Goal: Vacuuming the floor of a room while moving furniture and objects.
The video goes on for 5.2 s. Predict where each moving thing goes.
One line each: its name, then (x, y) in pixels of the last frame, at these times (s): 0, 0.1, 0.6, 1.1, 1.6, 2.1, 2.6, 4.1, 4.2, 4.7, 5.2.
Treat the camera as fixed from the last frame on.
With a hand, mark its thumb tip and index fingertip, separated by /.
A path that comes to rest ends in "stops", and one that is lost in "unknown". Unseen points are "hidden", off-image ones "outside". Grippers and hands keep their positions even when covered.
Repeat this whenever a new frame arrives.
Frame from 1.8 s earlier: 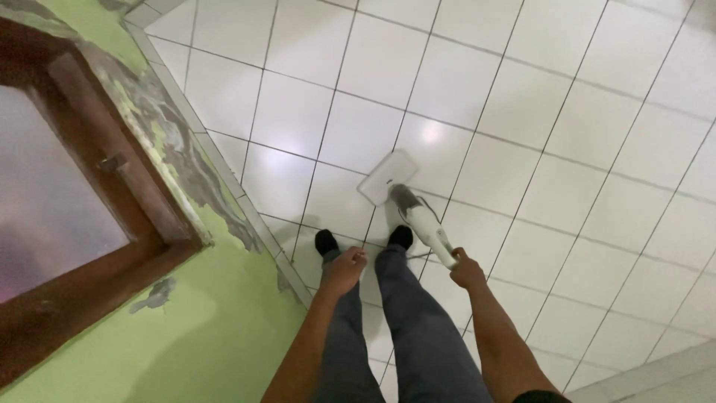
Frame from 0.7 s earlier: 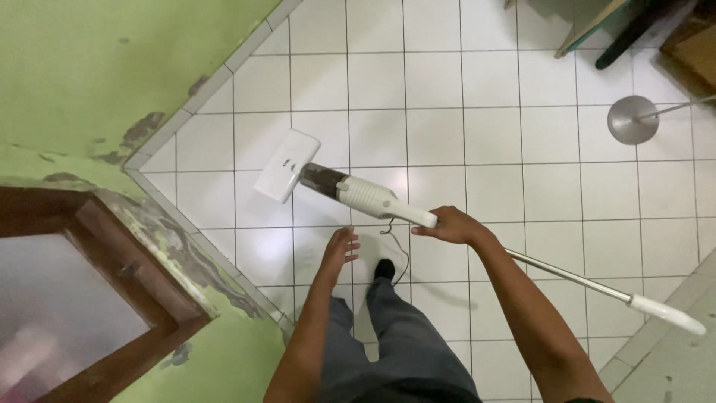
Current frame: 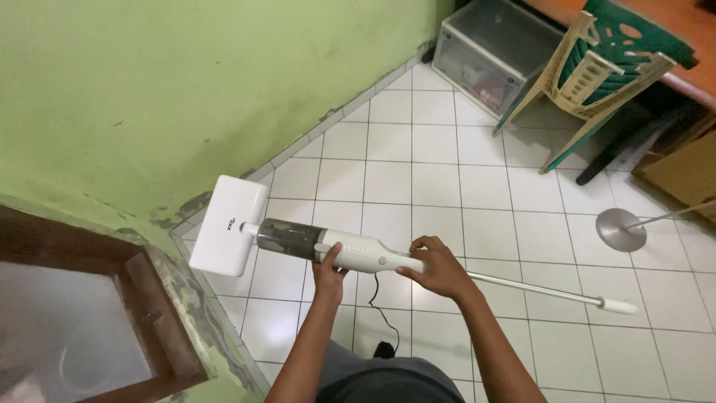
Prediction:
white stick vacuum cleaner: (364, 253) (370, 257) (375, 259) (352, 285) (389, 326) (478, 383) outside outside outside outside outside
left hand: (339, 246)/(325, 240) (345, 249)/(333, 240) (358, 248)/(345, 230) (339, 265)/(336, 245) (377, 295)/(378, 276) (446, 327)/(446, 310) (561, 379)/(554, 371) outside outside outside outside
right hand: (396, 277)/(410, 266) (396, 268)/(411, 262) (399, 277)/(417, 282) (377, 307)/(397, 312) (426, 391)/(453, 388) outside outside outside outside outside outside

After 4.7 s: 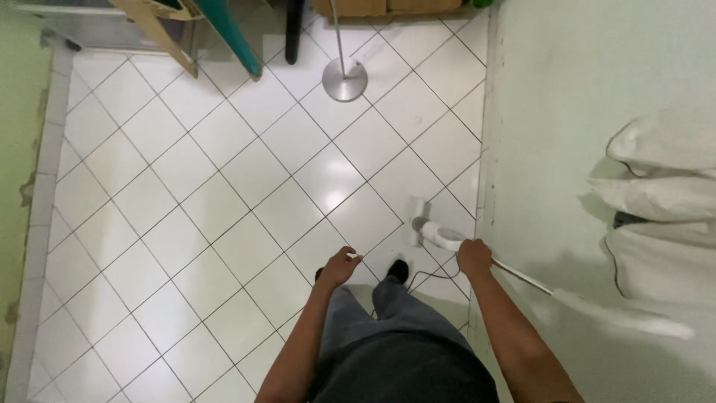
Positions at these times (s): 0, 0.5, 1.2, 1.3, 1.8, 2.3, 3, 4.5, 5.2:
white stick vacuum cleaner: (441, 235) (445, 225) (464, 242) (463, 241) (470, 244) (463, 247) (405, 268) hidden hidden
stacked teal and beige plastic chairs: (190, 17) (190, 17) (190, 17) (190, 17) (190, 17) (190, 17) (190, 17) (190, 17) outside
left hand: (361, 256)/(353, 251) (373, 251)/(363, 244) (388, 246)/(379, 236) (390, 245)/(382, 235) (389, 250)/(381, 238) (383, 246)/(379, 233) (226, 233)/(227, 224) outside outside
right hand: (465, 249)/(468, 251) (468, 237)/(470, 240) (492, 260)/(496, 260) (499, 264)/(501, 262) (496, 260)/(499, 261) (485, 255)/(490, 249) (341, 217)/(351, 198) outside outside

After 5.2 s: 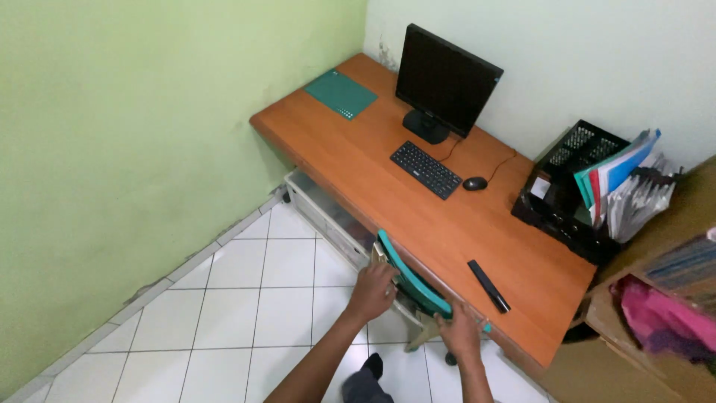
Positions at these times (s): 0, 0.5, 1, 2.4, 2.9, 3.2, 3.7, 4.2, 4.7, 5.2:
stacked teal and beige plastic chairs: (416, 296) (411, 307) (414, 301) (368, 357) (303, 383) outside outside outside outside outside
left hand: (393, 291)/(397, 274) (405, 266)/(406, 265) (402, 273)/(403, 273) (305, 389)/(308, 393) outside outside outside outside outside outside
right hand: (438, 313)/(452, 299) (443, 297)/(444, 288) (439, 302)/(438, 294) outside outside outside outside outside outside outside

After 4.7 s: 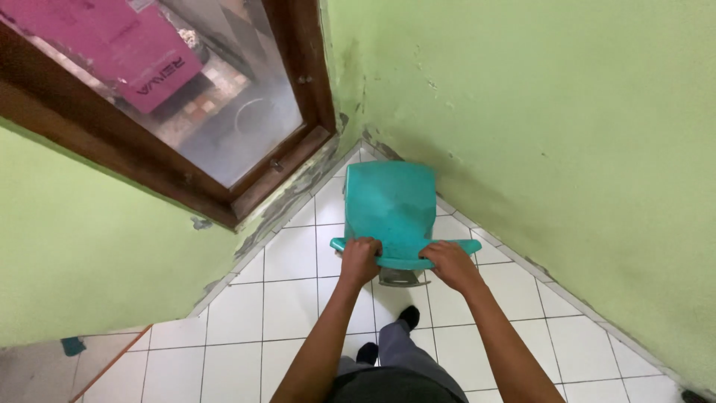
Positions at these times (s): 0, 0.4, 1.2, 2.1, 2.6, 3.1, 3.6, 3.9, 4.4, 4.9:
stacked teal and beige plastic chairs: (390, 218) (386, 192) (378, 207) (382, 213) (394, 190) (405, 180) (413, 183) stops
left hand: (375, 258)/(376, 253) (360, 216)/(353, 208) (349, 242)/(339, 235) (387, 265)/(367, 253) (439, 222)/(417, 217) (457, 211)/(436, 208) (459, 220)/(462, 197) (488, 286)/(499, 275) (549, 382)/(563, 377) outside
right hand: (430, 266)/(420, 253) (421, 222)/(413, 212) (409, 247)/(413, 239) (447, 227)/(465, 223) (474, 169)/(487, 166) (491, 154)/(500, 156) (537, 317)/(557, 322) outside outside outside

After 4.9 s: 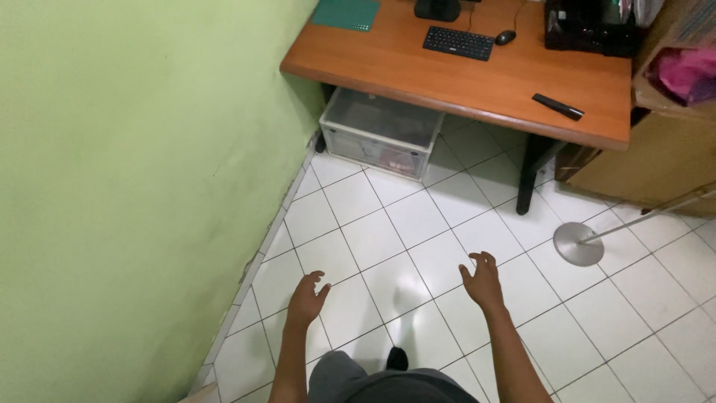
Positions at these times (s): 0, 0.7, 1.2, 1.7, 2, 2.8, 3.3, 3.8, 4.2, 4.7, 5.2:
translucent plastic storage box: (380, 132) (380, 132) (380, 132) (380, 132) (376, 128) (388, 139) (409, 155) (432, 170) (449, 188) (461, 230) (461, 294)
left hand: (329, 286)/(322, 273) (336, 193)/(333, 187) (349, 164)/(345, 160) (360, 176)/(356, 173) (364, 176)/(360, 171) (379, 175)/(377, 170) (390, 185)/(391, 178) (401, 202)/(408, 191) (413, 229)/(423, 218) (432, 248)/(441, 241) (445, 261)/(456, 259)
right hand: (461, 266)/(472, 255) (422, 197)/(431, 189) (409, 170)/(415, 162) (407, 165)/(411, 152) (411, 158)/(415, 141) (408, 178)/(414, 171) (413, 206)/(418, 201) (438, 229)/(445, 227) (453, 254)/(460, 251) (451, 302)/(462, 304) (419, 359)/(431, 367)

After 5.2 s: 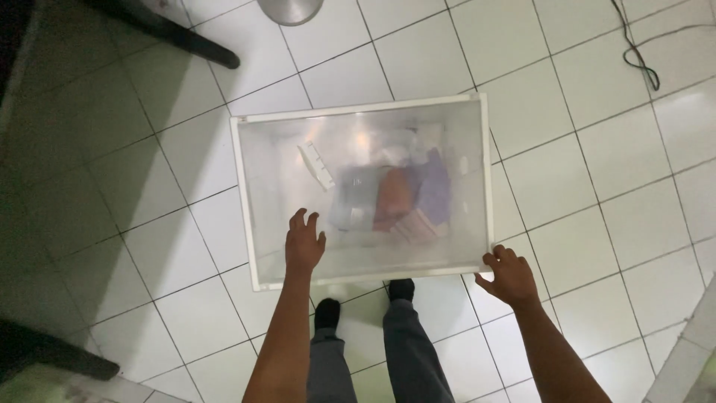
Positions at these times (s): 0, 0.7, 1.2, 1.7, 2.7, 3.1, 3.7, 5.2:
translucent plastic storage box: (365, 190) (441, 176) (465, 173) (536, 202) (695, 300) outside outside outside
left hand: (322, 235)/(315, 215) (351, 222)/(342, 192) (363, 229)/(353, 191) (418, 238)/(418, 198) (558, 284)/(577, 261) (603, 320)/(616, 295) (608, 276)/(624, 277) (658, 357)/(688, 351)
right hand: (478, 277)/(487, 259) (474, 242)/(494, 223) (451, 236)/(491, 215) (506, 263)/(547, 251) (634, 345)/(670, 345) (663, 373)/(691, 381) (611, 363)/(646, 371) outside

